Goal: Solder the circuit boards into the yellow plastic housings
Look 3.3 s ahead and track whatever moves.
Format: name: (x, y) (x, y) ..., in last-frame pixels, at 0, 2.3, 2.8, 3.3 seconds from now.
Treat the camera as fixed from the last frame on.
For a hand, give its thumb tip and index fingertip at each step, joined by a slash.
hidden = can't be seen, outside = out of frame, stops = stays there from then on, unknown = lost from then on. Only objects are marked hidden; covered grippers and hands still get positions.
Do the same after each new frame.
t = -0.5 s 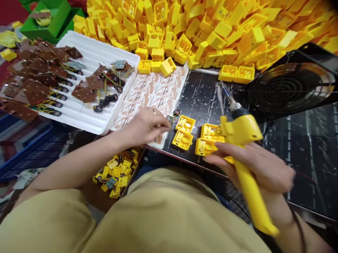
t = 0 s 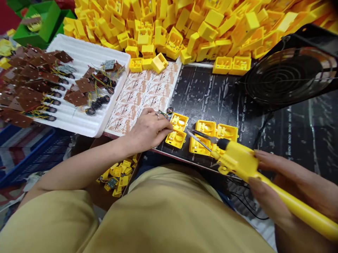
yellow soldering gun: hidden (210, 169) (219, 151) (227, 135)
wired circuit board assembly: (163, 115) (162, 116) (163, 117) (157, 120)
yellow plastic housing: (226, 137) (226, 137) (226, 137) (213, 149)
left hand: (171, 130)/(169, 131) (166, 136)/(163, 140) (166, 139)/(164, 143) (122, 67)/(123, 71)

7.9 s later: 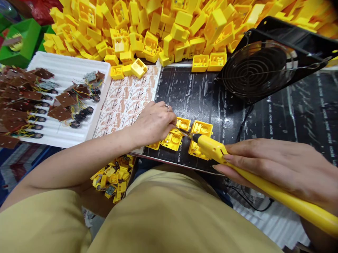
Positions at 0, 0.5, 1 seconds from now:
yellow soldering gun: (214, 150) (218, 135) (222, 124)
wired circuit board assembly: (172, 125) (176, 117) (165, 121)
left hand: (173, 123)/(169, 126) (173, 124)/(172, 127) (107, 89)/(112, 87)

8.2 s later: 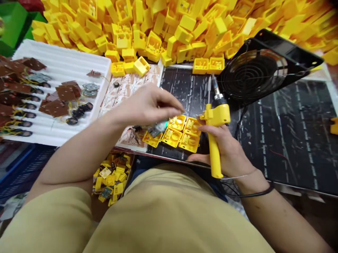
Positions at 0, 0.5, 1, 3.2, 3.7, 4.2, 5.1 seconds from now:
yellow soldering gun: (215, 118) (229, 133) (247, 153) hidden hidden (244, 126) (224, 117)
wired circuit board assembly: (158, 129) (181, 122) (182, 123) (189, 120) (182, 121) (172, 122) (172, 122)
green circuit board with wires: hidden hidden hidden hidden hidden (147, 110) (149, 120)
brown circuit board with wires: hidden (144, 106) (144, 106) (144, 106) (144, 106) (142, 111) (147, 120)
left hand: (177, 113)/(175, 115) (184, 122)/(183, 124) (182, 124)/(179, 125) (186, 118)/(185, 121) (191, 115)/(190, 116) (148, 102)/(147, 104) (156, 126)/(162, 115)

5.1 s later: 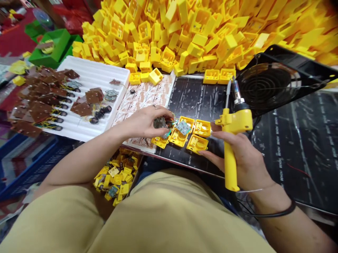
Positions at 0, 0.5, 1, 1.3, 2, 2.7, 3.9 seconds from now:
yellow soldering gun: (233, 124) (174, 85) (198, 74) (205, 73) (268, 119) (263, 139) hidden
green circuit board with wires: (160, 123) (160, 110) (177, 90) (184, 87) (185, 96) stops
brown circuit board with wires: (158, 123) (147, 107) (124, 108) (94, 94) (184, 125) (202, 147) (180, 140)
left hand: (166, 129)/(172, 119) (149, 94)/(152, 99) (128, 96)/(129, 103) (103, 81)/(103, 89) (184, 123)/(185, 117) (224, 139)/(217, 147) (179, 141)/(178, 144)
right hand: (202, 150)/(211, 132) (161, 118)/(163, 98) (177, 97)/(185, 84) (184, 96)/(190, 84) (204, 152)/(234, 137) (213, 157)/(224, 157) unknown

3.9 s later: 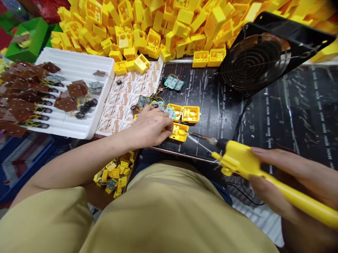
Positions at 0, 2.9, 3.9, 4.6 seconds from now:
yellow soldering gun: hidden (270, 97) (211, 85) (217, 104)
green circuit board with wires: (174, 84) (174, 84) (174, 84) (161, 84)
yellow plastic housing: (201, 59) (201, 59) (192, 113) (196, 126)
left hand: (167, 130)/(166, 133) (174, 125)/(170, 125) (144, 83)/(147, 88) (160, 78)/(158, 75)

